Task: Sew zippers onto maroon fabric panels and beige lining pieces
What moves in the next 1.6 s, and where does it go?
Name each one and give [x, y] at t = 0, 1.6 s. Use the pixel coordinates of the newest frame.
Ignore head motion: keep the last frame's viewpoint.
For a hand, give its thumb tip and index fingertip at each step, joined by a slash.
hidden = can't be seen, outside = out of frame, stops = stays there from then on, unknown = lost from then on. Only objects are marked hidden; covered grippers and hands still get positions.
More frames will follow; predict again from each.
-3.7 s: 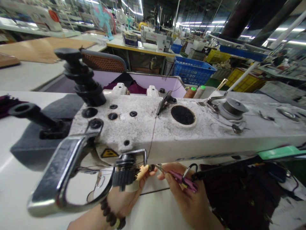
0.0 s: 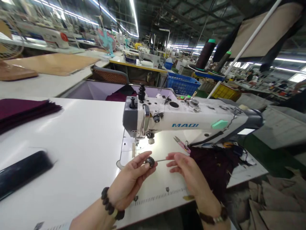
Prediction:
metal bobbin case: [150, 162] outside
left hand: [153, 164]/[150, 154] outside
right hand: [172, 155]/[168, 156] [151, 204]/[147, 211]

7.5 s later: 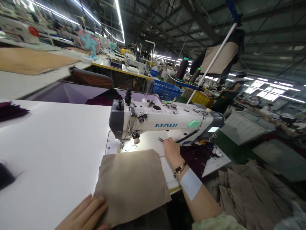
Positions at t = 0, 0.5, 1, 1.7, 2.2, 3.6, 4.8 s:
pink thread snips: [163, 142] [193, 145] [194, 145] [193, 147] stops
beige lining piece: hidden hidden [136, 181] [132, 177] [137, 179] [148, 181] [140, 178]
right hand: [165, 143]/[165, 145] [192, 144]/[190, 147] [191, 144]/[190, 143] [147, 187]/[150, 191] [148, 197]/[133, 186] [128, 183]/[123, 167] [125, 165]/[121, 153]

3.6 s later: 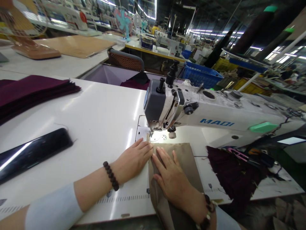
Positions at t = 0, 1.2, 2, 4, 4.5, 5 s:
beige lining piece: [178, 179] [171, 176] [172, 171] [176, 173] stops
maroon zipper strip: hidden hidden hidden [232, 163] [234, 164] [226, 160]
left hand: [149, 157]/[156, 152] [148, 219]/[164, 210] [134, 205]/[153, 200] unknown
right hand: [156, 173]/[152, 155] [154, 154]/[151, 140] outside/[147, 216] [250, 162]/[240, 156] [248, 164]/[244, 169] [227, 154]/[217, 149]

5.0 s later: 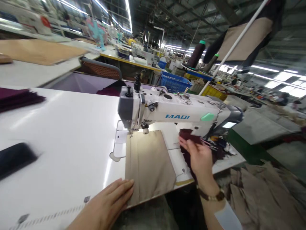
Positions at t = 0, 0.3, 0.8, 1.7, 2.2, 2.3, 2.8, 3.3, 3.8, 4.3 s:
beige lining piece: [149, 165] [149, 165] [144, 171] [144, 175] [148, 168] [148, 167] [147, 163] [146, 161] [142, 166] [140, 167]
maroon zipper strip: [187, 146] [130, 167] [130, 169] [130, 177] [133, 179] [132, 179] [133, 177] [134, 171] [133, 170] [132, 169]
left hand: [117, 203]/[134, 193] [122, 202]/[127, 202] [122, 202]/[127, 203] [124, 207]/[132, 210] [128, 159]/[131, 154] [128, 158]/[132, 152] [129, 159]/[131, 151] [128, 158]/[131, 145] [126, 170]/[131, 162] [132, 207]/[139, 206]
right hand: [187, 140]/[182, 139] [137, 181]/[126, 180] [133, 157]/[128, 153] [134, 161]/[128, 150] [136, 164]/[129, 152] [136, 165]/[129, 152] [136, 163]/[129, 151] [135, 157]/[129, 146] stops

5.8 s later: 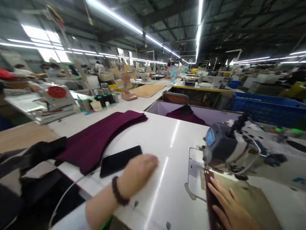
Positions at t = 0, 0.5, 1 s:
maroon fabric panel: [98, 135] [98, 135] [106, 128]
left hand: [156, 170]/[157, 168] [110, 138]/[107, 136] [129, 116]/[127, 122]

